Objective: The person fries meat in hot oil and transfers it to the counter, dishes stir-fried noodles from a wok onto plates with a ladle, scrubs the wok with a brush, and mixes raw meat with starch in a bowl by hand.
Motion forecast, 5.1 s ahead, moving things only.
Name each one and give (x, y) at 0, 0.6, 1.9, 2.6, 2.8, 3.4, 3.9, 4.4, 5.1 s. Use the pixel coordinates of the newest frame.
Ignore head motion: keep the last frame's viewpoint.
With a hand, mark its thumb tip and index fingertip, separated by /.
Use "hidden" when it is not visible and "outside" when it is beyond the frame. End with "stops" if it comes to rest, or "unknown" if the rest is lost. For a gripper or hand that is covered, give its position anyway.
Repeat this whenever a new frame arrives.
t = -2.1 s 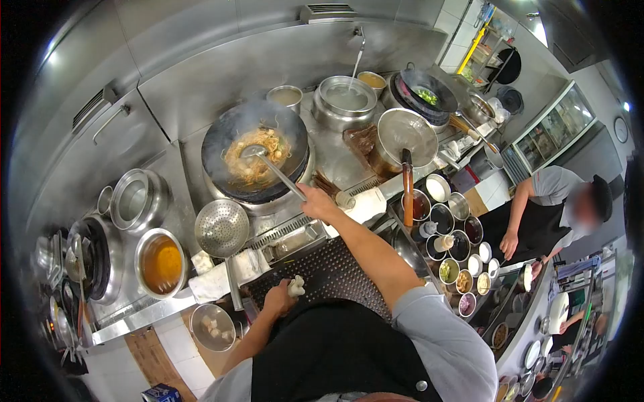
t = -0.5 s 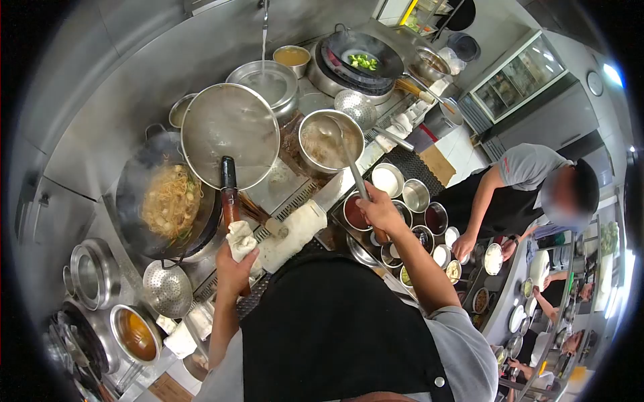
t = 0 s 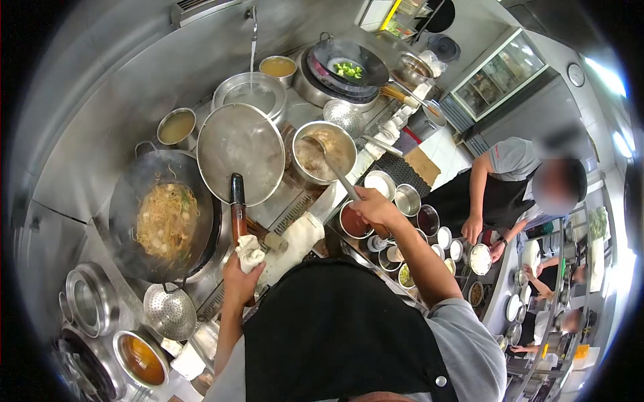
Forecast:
long steel ladle with wooden grip: (336, 171) (344, 175) (349, 159) (351, 163) (352, 165) (351, 161) (350, 145) (325, 140) (316, 123)
large mesh strainer with wooden handle: (238, 170) (241, 168) (251, 170) (251, 181) (256, 179) (255, 178) (251, 181) (250, 183) (250, 186)
crumpled white cloth: (250, 253) (253, 251) (267, 253) (283, 257) (286, 254) (287, 253) (279, 257) stops
left hand: (261, 261)/(249, 247) (267, 259)/(256, 246) (280, 260)/(269, 249) (295, 265)/(280, 254) (300, 263)/(286, 251) (302, 261)/(287, 250) (292, 264)/(277, 254) stops
right hand: (354, 206)/(353, 199) (359, 209)/(360, 192) (379, 186)/(372, 171) (378, 199)/(375, 175) (373, 198)/(369, 177) (388, 187)/(374, 168) (378, 153)/(371, 146) (341, 133)/(340, 127) (317, 100)/(318, 100)

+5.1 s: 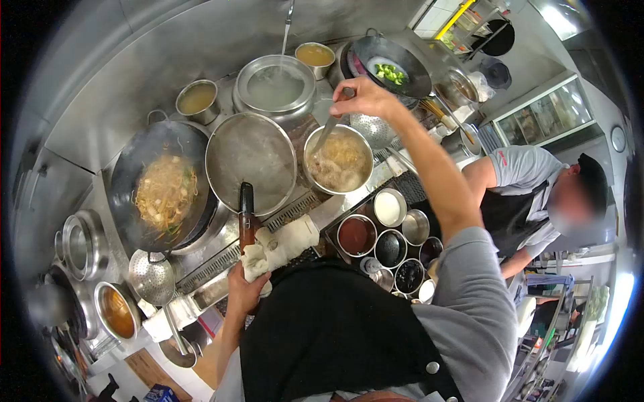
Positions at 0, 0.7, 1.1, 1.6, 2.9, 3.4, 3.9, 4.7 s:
long steel ladle with wooden grip: (326, 131) (344, 116) (363, 123) (364, 126) (381, 183) (380, 198) (384, 209) (378, 213)
large mesh strainer with wooden handle: (248, 180) (241, 188) (249, 189) (258, 188) (255, 167) (316, 126) (325, 135) (324, 148)
crumpled white cloth: (255, 262) (250, 273) (253, 272) (256, 273) (241, 254) (271, 207) (265, 223) (286, 227)
fried chicken leg piece: hidden (319, 171) (319, 169) (321, 166) (337, 164) (345, 156) (354, 162) (349, 174)
square slab of fried meat: hidden hidden hidden hidden (343, 180) (342, 180) (345, 184) (343, 196)
left hand: (268, 273)/(258, 260) (264, 280)/(254, 268) (266, 279)/(258, 267) (270, 279)/(263, 268) (257, 267)/(249, 253) (269, 218)/(263, 201) (265, 238)/(260, 216) (277, 236)/(273, 221)
right hand: (332, 105)/(335, 104) (360, 54)/(357, 65) (398, 68)/(394, 80) (386, 75)/(380, 84) (433, 170)/(421, 182) (443, 218)/(424, 225) (453, 242)/(434, 245) (443, 231)/(422, 238)

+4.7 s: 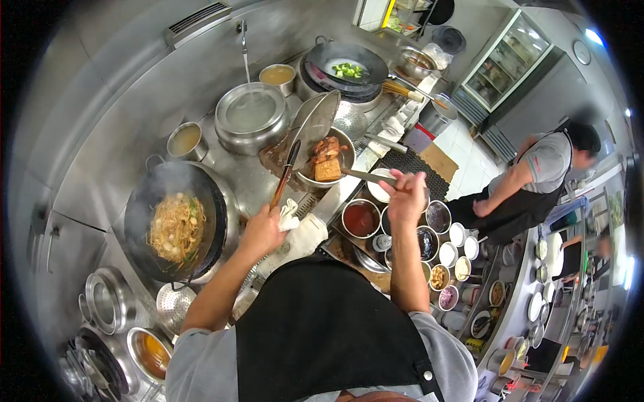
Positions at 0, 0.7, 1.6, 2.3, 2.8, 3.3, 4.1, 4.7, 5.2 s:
long steel ladle with wooden grip: (362, 175) (309, 174) (327, 167) (309, 153) (360, 155) (362, 156) (355, 160) (311, 166) (317, 160)
large mesh strainer with wooden handle: (302, 139) (275, 146) (246, 159) (225, 183) (233, 178) (247, 172) (244, 172) (233, 182) (232, 186)
crumpled white cloth: (289, 216) (294, 217) (249, 227) (236, 260) (235, 253) (249, 247) (248, 246) (242, 259) (238, 264)
fried chicken leg piece: (326, 150) (286, 146) (265, 141) (243, 162) (251, 157) (265, 151) (263, 152) (253, 162) (252, 167)
square slab of fried meat: (327, 170) (292, 174) hidden hidden hidden hidden hidden hidden hidden
left hand: (283, 226)/(276, 214) (299, 222)/(289, 211) (261, 232)/(259, 225) (248, 265)/(245, 256) (250, 257)/(244, 248) (263, 251)/(254, 238) (263, 248)/(257, 240) (254, 264)/(249, 254) (252, 269)/(247, 259)
right hand: (424, 171)/(408, 184) (304, 194)/(322, 197) (321, 200)/(342, 201) (295, 139)/(301, 147) (406, 111)/(398, 128) (403, 118)/(393, 132) (364, 178)/(374, 184) (307, 192)/(325, 198) (317, 141)/(325, 157)

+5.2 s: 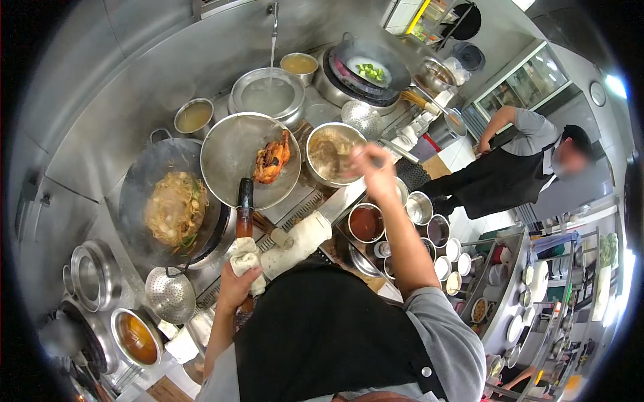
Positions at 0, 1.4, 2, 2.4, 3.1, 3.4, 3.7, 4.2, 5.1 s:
long steel ladle with wooden grip: (347, 164) (358, 167) (391, 139) (400, 154) (404, 161) (411, 164) (437, 174) (406, 168) (410, 159)
large mesh strainer with wooden handle: (248, 176) (278, 215) (276, 220) (285, 212) (288, 208) (293, 204) (294, 206) (285, 211) (289, 196)
crumpled white cloth: (245, 259) (299, 301) (296, 301) (297, 292) (300, 285) (303, 281) (306, 283) (305, 289) (304, 280)
fried chicken leg piece: (272, 159) (297, 190) (294, 195) (303, 188) (307, 185) (313, 183) (313, 184) (304, 187) (310, 176)
square slab of fried meat: hidden hidden hidden hidden hidden (352, 173) (366, 170) (357, 164) (344, 157)
left hand: (260, 266)/(254, 255) (317, 300)/(307, 292) (311, 300)/(304, 294) (312, 292)/(306, 287) (314, 286)/(305, 278) (318, 284)/(309, 276) stops
right hand: (352, 145)/(355, 163) (333, 181)/(332, 168) (443, 91)/(436, 110) (463, 125)/(452, 141) (468, 148)/(454, 161) (474, 157)/(459, 170) (477, 192)/(456, 195) (420, 191)/(421, 192) (475, 143)/(458, 157)

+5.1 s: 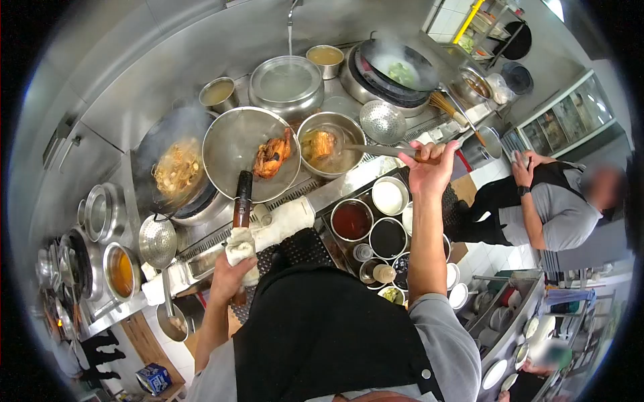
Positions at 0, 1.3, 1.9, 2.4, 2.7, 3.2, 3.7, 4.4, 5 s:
long steel ladle with wooden grip: (372, 150) (335, 173) (331, 150) (223, 211) (194, 173) (200, 225) (201, 231) (197, 194) (201, 200)
large mesh strainer with wooden handle: (248, 169) (315, 151) (311, 160) (295, 161) stops
crumpled white cloth: (240, 248) (301, 219) (284, 229) (176, 270) (161, 237) (163, 231) (155, 240) (170, 239) (166, 272)
black wok with loop handles: (179, 162) (179, 162) (179, 162) (179, 162) (178, 166) (179, 171) (171, 181) (181, 173) (179, 166)
stir-fried noodles: (178, 168) (178, 168) (178, 168) (178, 168) (176, 164) (178, 180) (174, 186) (179, 161) (183, 167)
fried chicken leg piece: (272, 155) (342, 147) (337, 153) (319, 156) stops
square slab of fried meat: (319, 145) (308, 133) (305, 138) (293, 141) stops
left hand: (253, 258)/(250, 247) (309, 223)/(314, 214) (294, 230)/(292, 218) (178, 264)/(183, 262) (150, 226)/(163, 227) (159, 220)/(162, 218) (156, 234)/(157, 234) (168, 229)/(169, 228) (167, 267)/(172, 263)
right hand: (459, 141)/(435, 156) (318, 231)/(314, 216) (324, 230)/(336, 199) (220, 246)/(210, 223) (185, 205)/(178, 186) (184, 260)/(178, 232) (188, 271)/(186, 245) (185, 233)/(181, 208) (287, 216)/(306, 205)

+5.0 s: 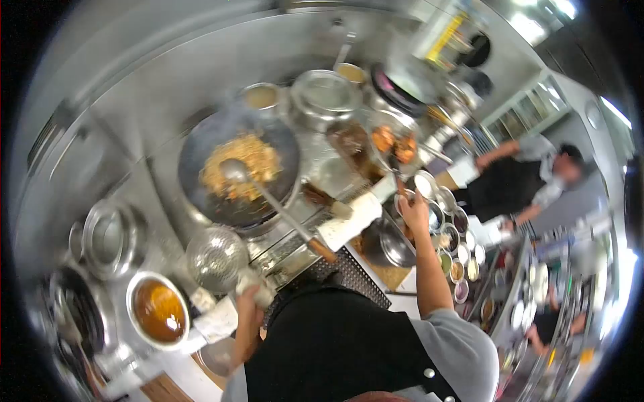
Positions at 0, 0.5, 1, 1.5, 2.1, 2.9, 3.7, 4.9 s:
long steel ladle with wooden grip: (276, 205) (276, 205) (276, 205) (276, 205) (276, 205) (276, 205) (276, 205) (292, 188)
large mesh strainer with wooden handle: (392, 156) (421, 176) (498, 357) outside outside outside (493, 324) (404, 156)
crumpled white cloth: (254, 288) (279, 362) (329, 338) (352, 325) (352, 330) (353, 336) (352, 339) (245, 225)
fried chicken leg piece: (404, 149) (429, 167) (500, 336) outside outside outside outside hidden
square slab of fried meat: (382, 139) (406, 153) (496, 337) outside outside outside outside hidden
left hand: (256, 282)/(258, 276) (282, 362)/(291, 343) (335, 353)/(337, 340) (350, 334)/(351, 324) (350, 347)/(351, 340) (349, 347)/(348, 340) (356, 347)/(350, 338) (243, 213)/(247, 216)
right hand: (401, 196)/(411, 186) (411, 222)/(411, 225) (464, 389)/(463, 384) outside outside outside (469, 366)/(466, 359) (335, 216)/(323, 196)

